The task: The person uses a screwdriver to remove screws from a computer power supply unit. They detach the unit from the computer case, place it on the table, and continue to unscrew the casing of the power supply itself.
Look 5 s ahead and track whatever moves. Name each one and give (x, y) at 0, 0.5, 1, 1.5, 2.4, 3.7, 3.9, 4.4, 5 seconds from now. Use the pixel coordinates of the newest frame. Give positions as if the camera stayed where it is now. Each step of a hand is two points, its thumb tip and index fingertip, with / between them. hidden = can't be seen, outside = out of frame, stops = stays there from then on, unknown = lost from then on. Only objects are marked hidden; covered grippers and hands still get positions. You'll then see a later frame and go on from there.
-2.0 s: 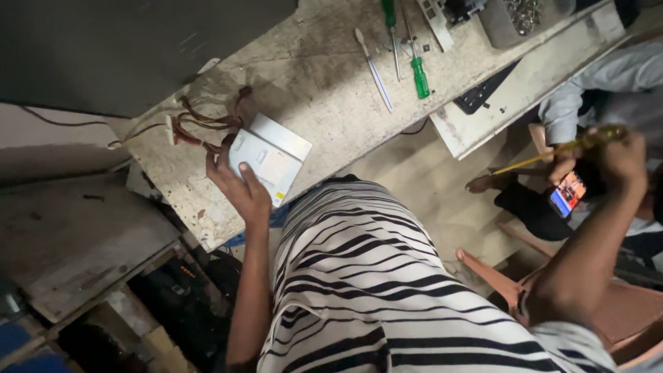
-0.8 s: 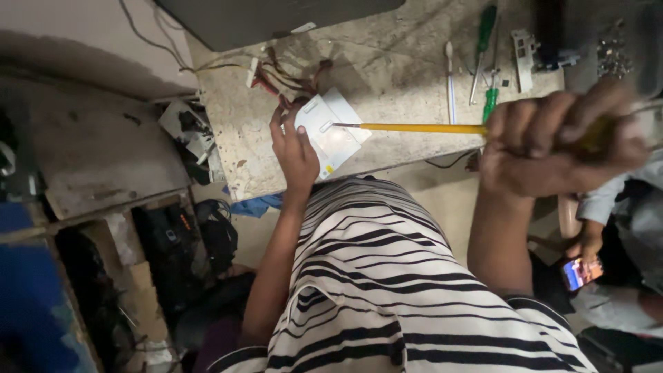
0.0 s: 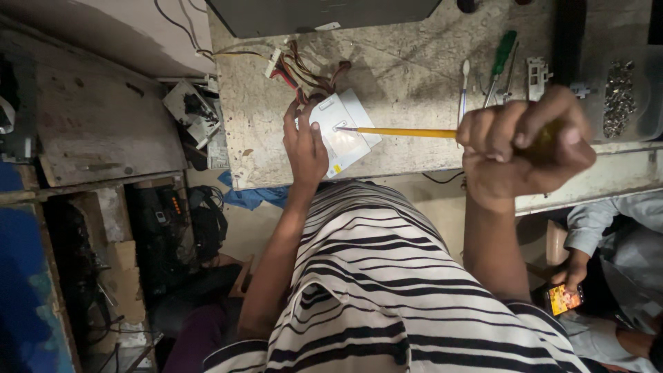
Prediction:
long yellow screwdriver: (454, 134) (329, 62) (331, 69) (335, 75) (346, 72) (367, 96) (366, 114) (370, 95) (374, 98)
left hand: (314, 123)/(312, 101) (314, 123)/(313, 100) (316, 123)/(304, 102) (332, 118)/(335, 103) (340, 114)/(343, 104) (347, 122)/(344, 115) (349, 131)/(346, 127) (349, 115)/(348, 111) (350, 114)/(350, 108)
right hand: (577, 130)/(528, 139) (328, 17)/(315, 44) (322, 45)/(331, 86) (318, 58)/(319, 83) (352, 55)/(335, 73) (364, 87)/(353, 101) (368, 104)/(366, 126) (367, 90)/(356, 99) (369, 88)/(359, 96)

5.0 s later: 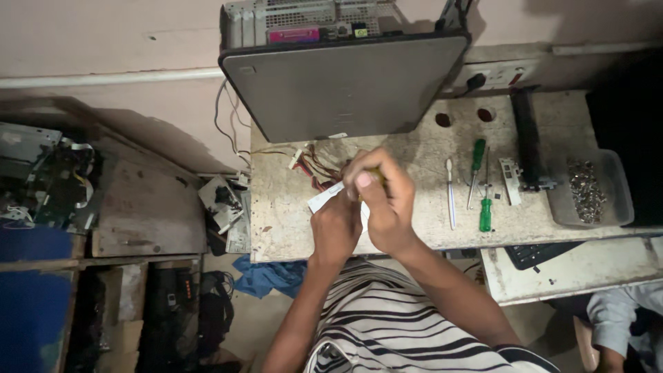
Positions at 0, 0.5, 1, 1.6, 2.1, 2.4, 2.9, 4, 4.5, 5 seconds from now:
long yellow screwdriver: (368, 184) (340, 169) (341, 171) (344, 194) (353, 198) (352, 188) (349, 186) (350, 176) (349, 185) (350, 190)
left hand: (356, 202)/(355, 196) (345, 199)/(341, 186) (345, 188)/(340, 172) (347, 204)/(345, 200) (348, 223)/(350, 218) (349, 221)/(347, 219) (350, 221)/(347, 221) (352, 210)/(351, 204) (348, 214)/(349, 212) (348, 220)/(349, 217)
right hand: (363, 178)/(358, 184) (334, 164)/(327, 163) (330, 142)/(337, 164) (338, 172)/(337, 192) (352, 183)/(351, 206) (344, 190)/(344, 194) (341, 190)/(341, 198) (350, 169)/(341, 181) (350, 169)/(344, 193) (344, 183)/(339, 198)

